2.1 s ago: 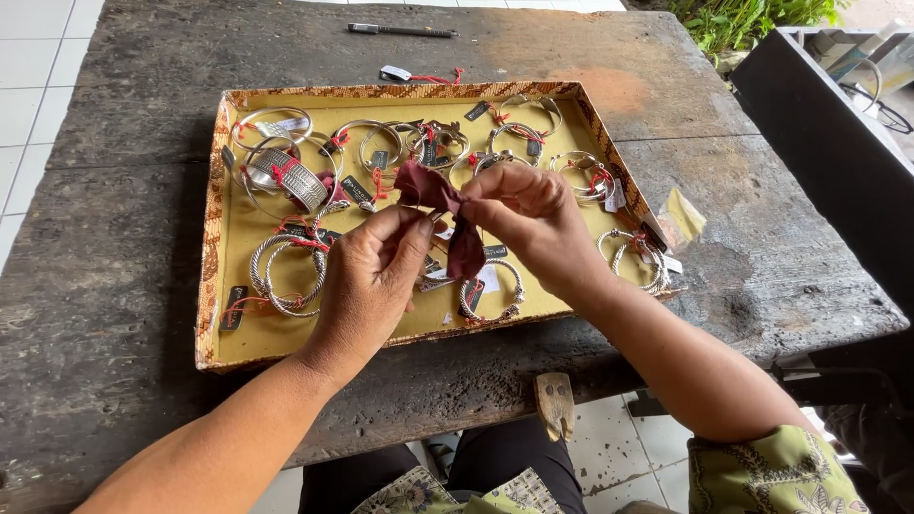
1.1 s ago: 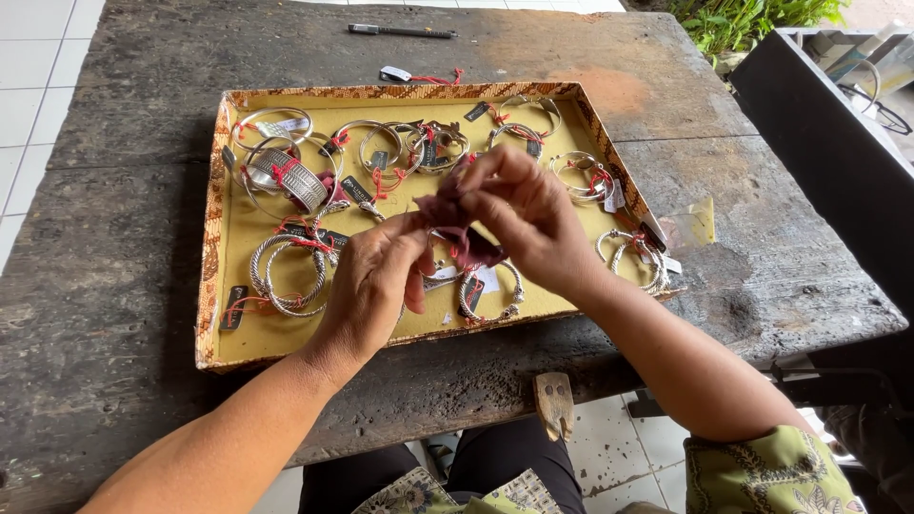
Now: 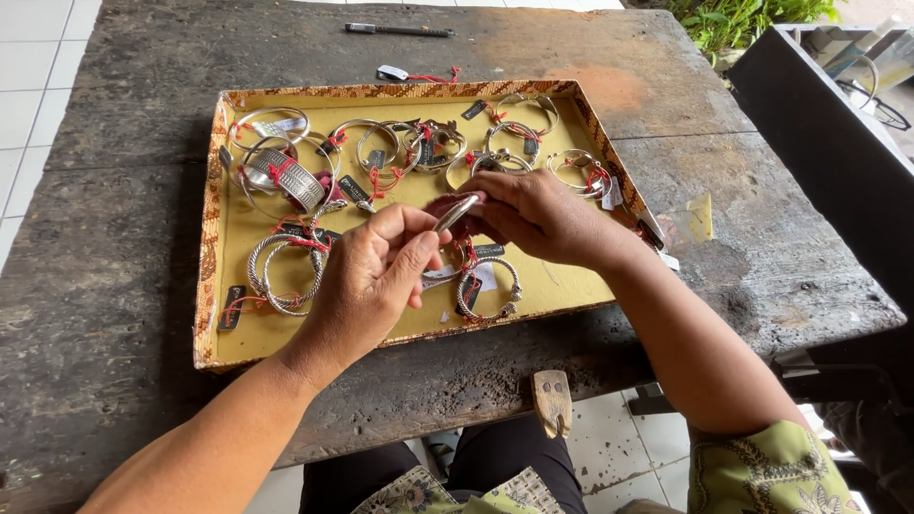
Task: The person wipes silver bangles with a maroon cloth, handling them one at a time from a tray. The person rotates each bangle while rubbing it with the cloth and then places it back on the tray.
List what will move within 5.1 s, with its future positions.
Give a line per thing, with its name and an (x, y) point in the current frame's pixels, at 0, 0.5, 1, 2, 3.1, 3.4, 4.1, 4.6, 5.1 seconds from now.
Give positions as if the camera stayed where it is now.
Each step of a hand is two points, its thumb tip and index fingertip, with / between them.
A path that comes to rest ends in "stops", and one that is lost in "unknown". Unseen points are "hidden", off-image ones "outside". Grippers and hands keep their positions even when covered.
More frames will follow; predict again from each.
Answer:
maroon polishing cloth: (457, 213) (461, 216) (465, 219) (490, 278) (445, 193) (442, 182) (432, 188) (410, 204) (409, 210)
left hand: (431, 234)/(445, 244) (441, 233)/(448, 266) (407, 205)/(419, 227) (458, 262)/(458, 274) (431, 232)/(439, 252) (434, 229)/(448, 249) (417, 209)/(418, 202) (450, 255)/(449, 212) (442, 246)/(443, 232)
right hand: (473, 202)/(463, 212) (444, 214)/(434, 204) (471, 218)/(468, 237) (467, 271)/(470, 290) (450, 184)/(443, 175) (460, 166)/(448, 170) (442, 183)/(435, 170) (426, 202)/(409, 220) (420, 213)/(403, 188)

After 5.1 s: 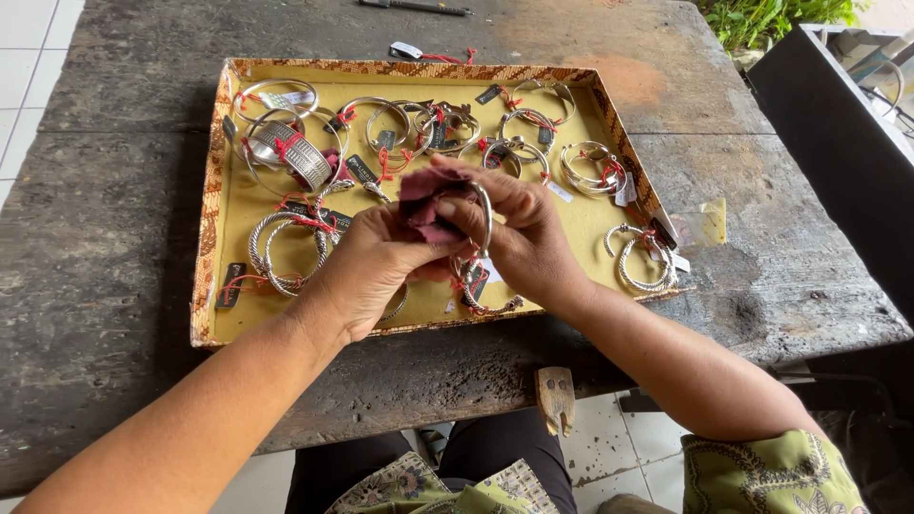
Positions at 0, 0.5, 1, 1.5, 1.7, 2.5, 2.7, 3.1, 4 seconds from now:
maroon polishing cloth: (431, 201) (465, 191) (448, 187) (455, 185) (445, 192) (455, 182) (440, 198) (475, 171) (471, 175)
smooth silver open bangle with ball ends: (470, 224) (477, 220) (463, 210) (471, 205) (476, 205) (473, 201) (471, 205) (456, 196) (453, 194)
left hand: (460, 240)/(462, 225) (455, 233)/(451, 227) (452, 229)/(450, 242) (450, 226)/(444, 239) (448, 220)/(442, 241) (448, 220)/(441, 258) (437, 210)/(430, 248) (429, 194)/(436, 228) (425, 212)/(429, 228)
right hand: (443, 205)/(426, 178) (470, 187)/(457, 157) (451, 181)/(442, 175) (454, 170)/(440, 154) (444, 181)/(432, 186) (461, 172)/(450, 174) (439, 184)/(431, 183) (468, 163)/(463, 141) (499, 156)/(445, 150)

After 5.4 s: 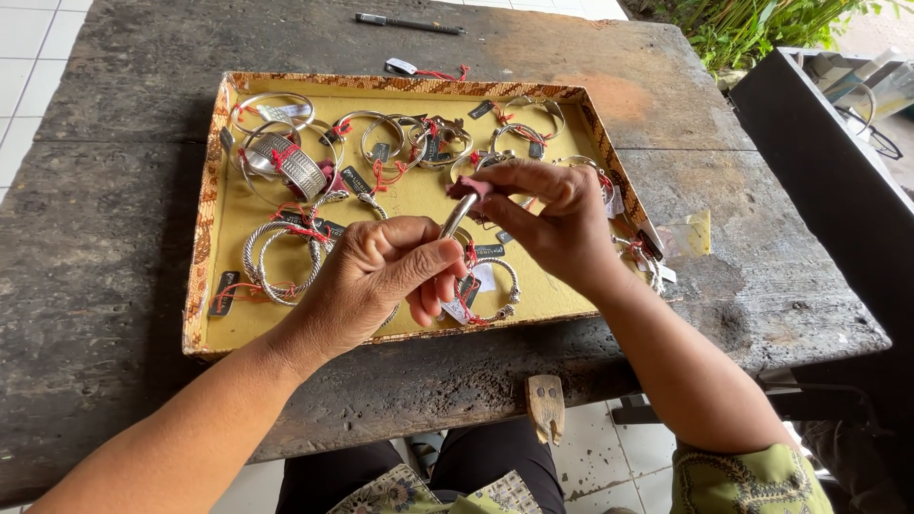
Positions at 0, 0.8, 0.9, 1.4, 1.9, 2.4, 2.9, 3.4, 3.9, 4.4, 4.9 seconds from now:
maroon polishing cloth: (474, 193) (474, 193) (464, 194) (450, 200) (468, 187) (466, 183) (485, 222) (472, 280) (492, 210) (476, 206) (449, 220)
smooth silver open bangle with ball ends: (458, 220) (464, 210) (464, 213) (446, 225) (460, 212) (448, 209) (453, 223) (448, 256) (454, 208) (448, 215) (448, 236)
left hand: (458, 246)/(455, 282) (446, 246)/(447, 271) (448, 251)/(449, 274) (448, 231)/(447, 274) (448, 241)/(448, 267) (435, 223)/(445, 261) (416, 217)/(436, 256) (441, 248)/(447, 282) (412, 213)/(434, 250) (422, 220)/(437, 271) (444, 234)/(458, 278)
right hand: (467, 210)/(468, 184) (470, 192)/(463, 188) (458, 196)/(448, 202) (451, 199)/(441, 191) (464, 189)/(453, 187) (460, 193)/(456, 173) (495, 209)/(471, 219) (467, 269)/(451, 279) (500, 183)/(483, 221) (473, 205)/(466, 206) (452, 212)/(443, 201)

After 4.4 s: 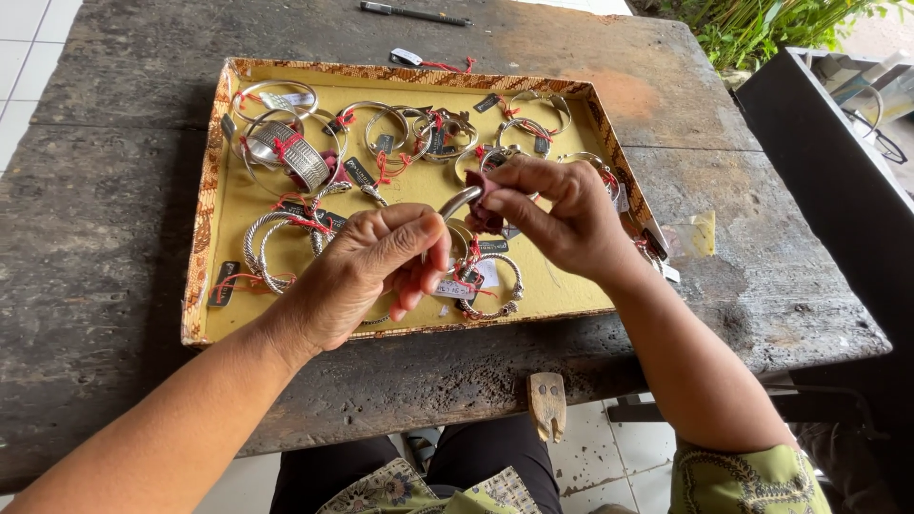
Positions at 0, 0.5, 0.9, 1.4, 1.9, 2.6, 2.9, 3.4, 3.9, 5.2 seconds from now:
maroon polishing cloth: (486, 201) (459, 214) (476, 201) (477, 203) (504, 161) (469, 179) (483, 188) (468, 169) (529, 129) (478, 181)
smooth silver open bangle with ball ends: (458, 210) (457, 231) (463, 188) (452, 214) (442, 203) (462, 217) (461, 212) (454, 213) (438, 183) (462, 216)
left hand: (432, 214)/(446, 266) (454, 229)/(466, 274) (432, 218)/(450, 246) (424, 205)/(438, 220) (408, 192)/(427, 214) (467, 237)/(477, 255) (440, 210)/(454, 227) (438, 212)/(449, 230) (414, 197)/(431, 219) (479, 270)/(479, 262)
right hand: (484, 200)/(476, 201) (463, 207)/(454, 196) (483, 181)/(467, 187) (467, 207)/(461, 218) (526, 141)/(492, 146) (473, 191)/(471, 190) (481, 169)/(462, 184) (472, 193)/(456, 160) (547, 121)/(501, 120) (469, 196)/(469, 207)

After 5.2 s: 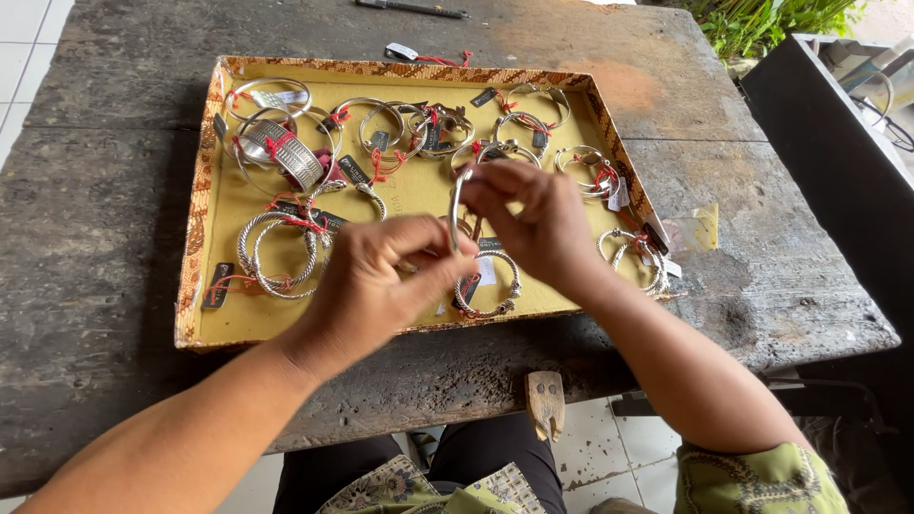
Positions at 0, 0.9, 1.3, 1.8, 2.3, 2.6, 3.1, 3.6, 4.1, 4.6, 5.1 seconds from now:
maroon polishing cloth: (474, 176) (461, 190) (493, 156) (444, 214) (481, 195) (452, 204) (468, 188) (453, 191) (445, 196) (460, 187) (465, 186)
smooth silver open bangle with ball ends: (457, 211) (450, 212) (429, 200) (455, 232) (468, 233) (465, 228) (468, 227) (460, 221) (460, 222) (453, 231) (469, 202)
left hand: (475, 265)/(475, 258) (427, 202)/(436, 228) (401, 189)/(430, 196) (439, 223)/(456, 232) (470, 241)/(483, 251) (456, 238)/(463, 247) (461, 235)/(476, 246) (451, 238)/(463, 243) (449, 224)/(462, 236) (453, 241)/(479, 251) (454, 232)/(474, 234)
right hand: (466, 191)/(465, 202) (464, 201)/(434, 197) (506, 164)/(473, 157) (441, 223)/(454, 199) (482, 189)/(484, 178) (448, 217)/(471, 201) (466, 178)/(480, 165) (447, 183)/(460, 168) (435, 212)/(449, 184) (472, 179)/(469, 173) (464, 182)/(474, 168)

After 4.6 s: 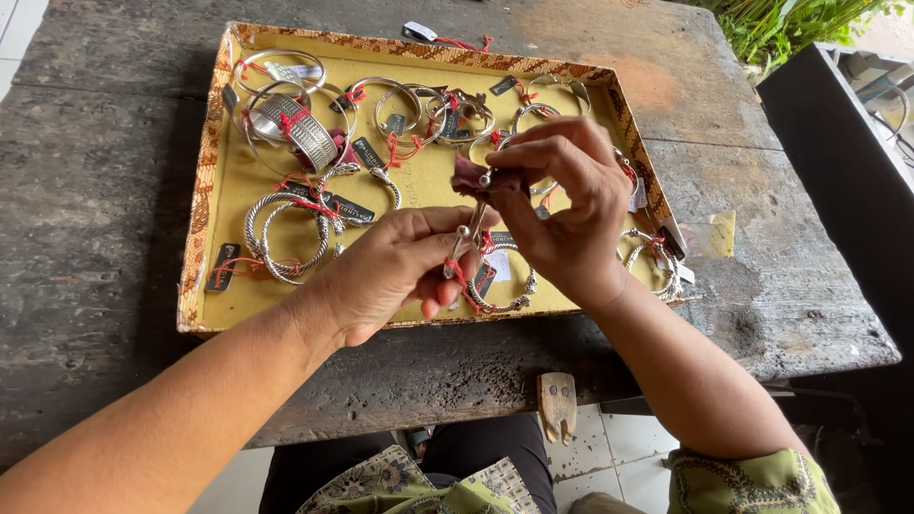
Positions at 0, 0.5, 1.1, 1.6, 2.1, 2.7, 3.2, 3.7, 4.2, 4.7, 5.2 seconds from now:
maroon polishing cloth: (483, 180) (489, 179) (471, 174) (467, 189) (527, 144) (478, 169) (472, 164) (485, 159) (498, 174) (493, 177) hidden
smooth silver open bangle with ball ends: (471, 224) (490, 195) (481, 204) (473, 221) (468, 195) (454, 207) (460, 205) (479, 203) (486, 199) (471, 188) (450, 199)
left hand: (471, 235)/(497, 247) (474, 226)/(492, 228) (465, 226)/(474, 236) (463, 223)/(476, 212) (438, 193)/(449, 184) (463, 214)/(460, 210) (467, 227)/(480, 207) (473, 228)/(469, 237) (476, 213)/(485, 223) (456, 203)/(472, 198) (461, 210)/(456, 215)
right hand: (496, 172)/(494, 165) (490, 175)/(501, 160) (468, 171)/(482, 156) (467, 177)/(477, 188) (527, 148)/(527, 139) (484, 182)/(487, 179) (474, 185)/(469, 173) (487, 173)/(467, 155) (502, 180)/(489, 164) (496, 172)/(484, 154) (474, 183)/(443, 169)

